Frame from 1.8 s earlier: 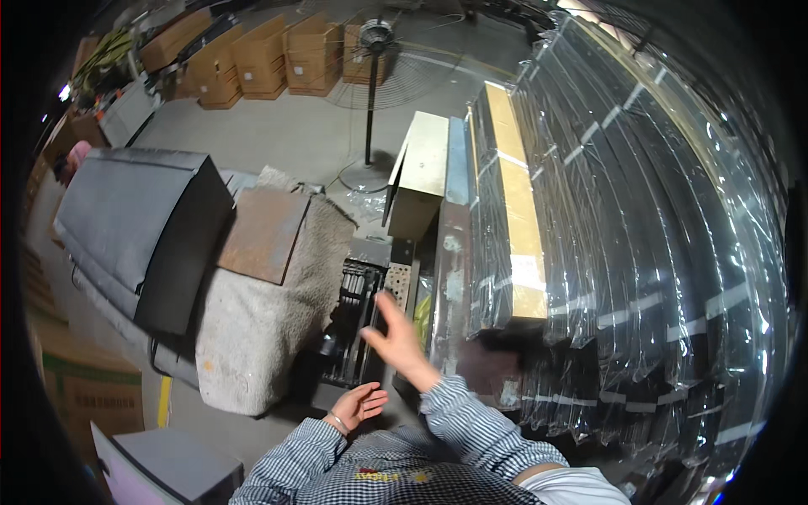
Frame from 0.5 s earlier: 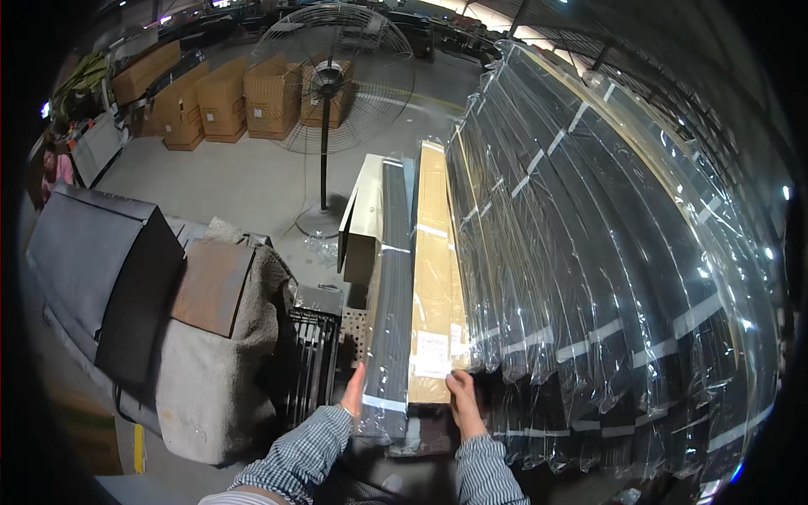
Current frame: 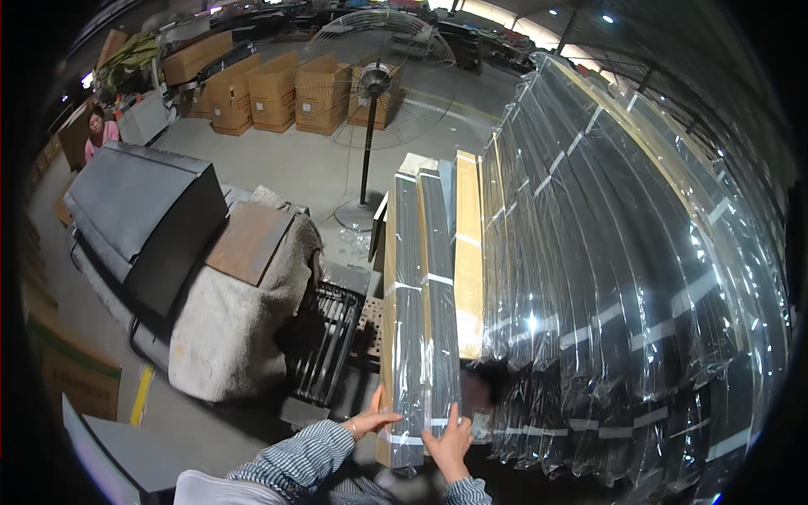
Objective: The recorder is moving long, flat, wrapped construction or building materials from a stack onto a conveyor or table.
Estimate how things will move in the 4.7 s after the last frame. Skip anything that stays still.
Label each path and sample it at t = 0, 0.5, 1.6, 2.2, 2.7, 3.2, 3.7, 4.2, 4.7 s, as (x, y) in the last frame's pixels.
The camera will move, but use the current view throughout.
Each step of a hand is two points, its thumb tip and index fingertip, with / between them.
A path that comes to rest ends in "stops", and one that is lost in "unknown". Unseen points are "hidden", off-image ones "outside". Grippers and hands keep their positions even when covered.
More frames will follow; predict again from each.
wrapped slat pack: (404, 322) (372, 383) (313, 416) (315, 412) (296, 367) hidden hidden hidden hidden
wrapped slat pack: (439, 316) (410, 367) (353, 375) (355, 378) (339, 347) hidden hidden hidden hidden
wrapped slat pack: hidden hidden hidden hidden hidden (654, 177) (652, 176) (492, 199) (424, 274)
wrapped slat pack: hidden hidden hidden hidden hidden hidden hidden (643, 220) (487, 224)
left hand: (399, 420)/(378, 392) (406, 461)/(380, 452) (368, 413)/(357, 410) (329, 394)/(336, 393) (291, 377)/(300, 378) (316, 404)/(325, 404) (462, 332)/(473, 332) (455, 195)/(484, 211) (383, 330)/(405, 334)
right hand: (425, 435)/(458, 408) outside/(502, 477) (425, 449)/(431, 402) (389, 408)/(381, 369) (359, 361)/(368, 333) (273, 331)/(289, 297) (713, 332)/(731, 302) (683, 335)/(693, 326) (448, 366)/(504, 335)

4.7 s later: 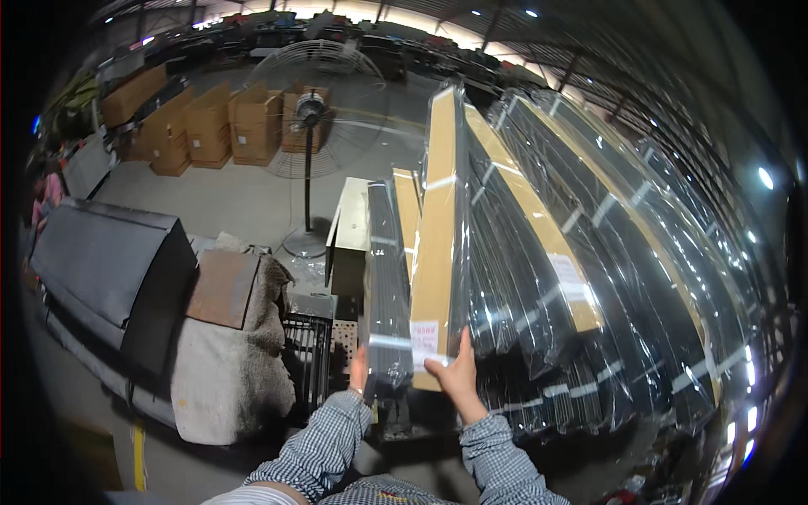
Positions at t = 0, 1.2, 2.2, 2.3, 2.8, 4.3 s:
wrapped slat pack: (388, 290) (360, 418) (330, 401) (333, 400) (321, 392) hidden
wrapped slat pack: (439, 240) (382, 400) (332, 384) (337, 381) (323, 352) hidden
wrapped slat pack: (535, 215) (535, 215) (535, 215) (535, 215) (535, 215) (419, 256)
left hand: (363, 347)/(383, 346) (432, 482)/(420, 473) (347, 420)/(353, 419) (344, 415)/(349, 416) (300, 397)/(299, 398) (386, 297)/(405, 305)
right hand: (429, 366)/(470, 330) (473, 489)/(479, 460) (403, 420)/(392, 381) (396, 414)/(385, 378) (359, 367)/(361, 344) (466, 359)/(475, 347)

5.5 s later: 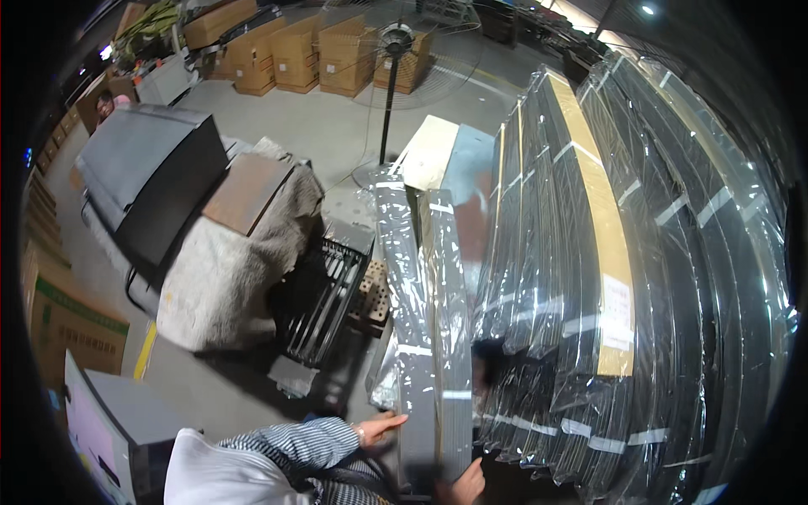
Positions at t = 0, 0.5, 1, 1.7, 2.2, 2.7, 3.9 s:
wrapped slat pack: (410, 328) (350, 391) (301, 383) (291, 348) (294, 315) hidden hidden
wrapped slat pack: (451, 328) (386, 366) (355, 345) (347, 315) (347, 283) hidden hidden
wrapped slat pack: (603, 215) (603, 215) (603, 215) (603, 215) (603, 215) (603, 215) (479, 237)
left hand: (403, 420)/(406, 420) (398, 458)/(390, 441) (350, 393)/(343, 384) (333, 350)/(330, 359) (300, 331)/(310, 328) (282, 366)/(291, 366) (444, 271)/(464, 277)
right hand: (438, 478)/(473, 458) (438, 486)/(462, 459) (402, 422)/(412, 384) (386, 371)/(384, 333) (369, 314)/(382, 291) (309, 286)/(321, 286) (505, 309)/(529, 304)

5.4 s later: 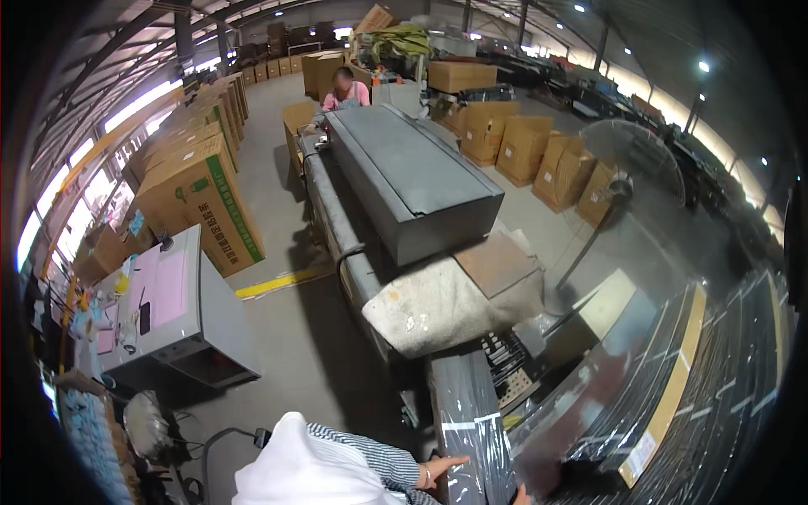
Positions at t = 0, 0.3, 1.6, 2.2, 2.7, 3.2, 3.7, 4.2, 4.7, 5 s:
wrapped slat pack: (454, 427) (449, 408) (484, 376) hidden hidden hidden hidden hidden hidden hidden
wrapped slat pack: (487, 424) (488, 403) (519, 378) hidden hidden hidden hidden hidden hidden hidden
wrapped slat pack: (673, 385) (673, 385) (673, 385) (673, 385) (678, 353) (634, 384) (570, 392) (553, 420) (516, 440) (462, 439)
wrapped slat pack: hidden hidden hidden hidden hidden (651, 408) (634, 390) (569, 432) (537, 449) (492, 439)
left hand: (470, 457)/(451, 465) (467, 426)/(452, 434) (466, 375)/(464, 385) (426, 395)/(432, 399) (486, 408)/(488, 414) (564, 424)/(563, 422) (494, 441)/(499, 455) outside/(481, 485) outside/(466, 484) outside/(435, 483)
right hand: outside/(525, 488) (495, 485)/(526, 457) (520, 405)/(542, 391) (491, 361)/(497, 358) (629, 442)/(653, 439) (590, 451)/(619, 450) (555, 456)/(587, 448) outside outside outside

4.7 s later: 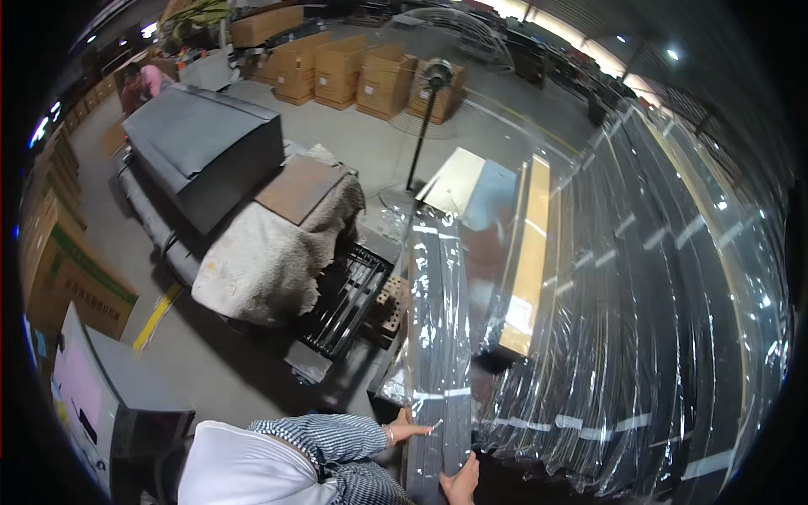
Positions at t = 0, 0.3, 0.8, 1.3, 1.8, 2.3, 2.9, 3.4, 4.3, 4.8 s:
wrapped slat pack: (427, 353) (369, 375) (338, 351) (356, 347) (365, 331) hidden hidden hidden hidden hidden
wrapped slat pack: (456, 353) (403, 362) (375, 330) (384, 327) (392, 307) hidden hidden hidden hidden hidden
wrapped slat pack: (529, 252) (529, 252) (529, 252) (529, 252) (529, 252) (529, 252) (508, 273) (406, 359) (412, 349) (376, 305)
left hand: (434, 433)/(410, 415) (404, 445)/(381, 427) (359, 360)/(349, 367) (350, 334)/(338, 347) (314, 345)/(321, 349) (325, 356)/(334, 359) (401, 384)/(406, 387) (413, 415)/(400, 416) (325, 292)/(339, 297) (427, 346)/(432, 355)
right hand: (444, 475)/(473, 455) (439, 482)/(459, 452) (420, 410)/(430, 368) (403, 375)/(410, 337) (432, 342)/(450, 342) (471, 311)/(495, 300) (449, 387)/(488, 372) outside/(464, 496) (446, 417)/(453, 392) unknown

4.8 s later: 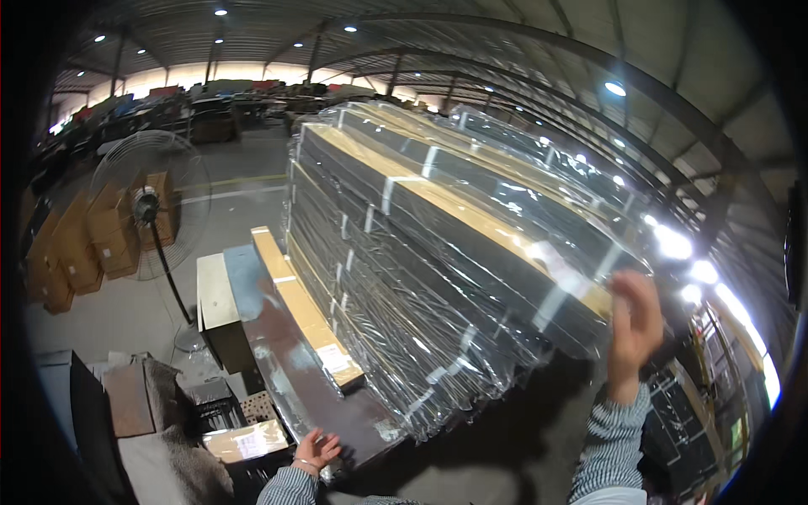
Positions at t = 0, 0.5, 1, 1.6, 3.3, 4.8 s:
wrapped slat pack: (442, 208) (408, 258) (320, 331) (287, 378) (271, 384) hidden
wrapped slat pack: hidden (491, 180) (404, 277) (297, 345) (317, 342) hidden
left hand: (302, 430)/(313, 432) (354, 282)/(370, 271) (286, 316)/(306, 303) (298, 417)/(309, 414) (338, 430)/(331, 415) unknown
right hand: (607, 304)/(613, 278) (626, 275)/(617, 253) (510, 407)/(495, 337) (356, 437)/(356, 402) (397, 447)/(392, 429) unknown

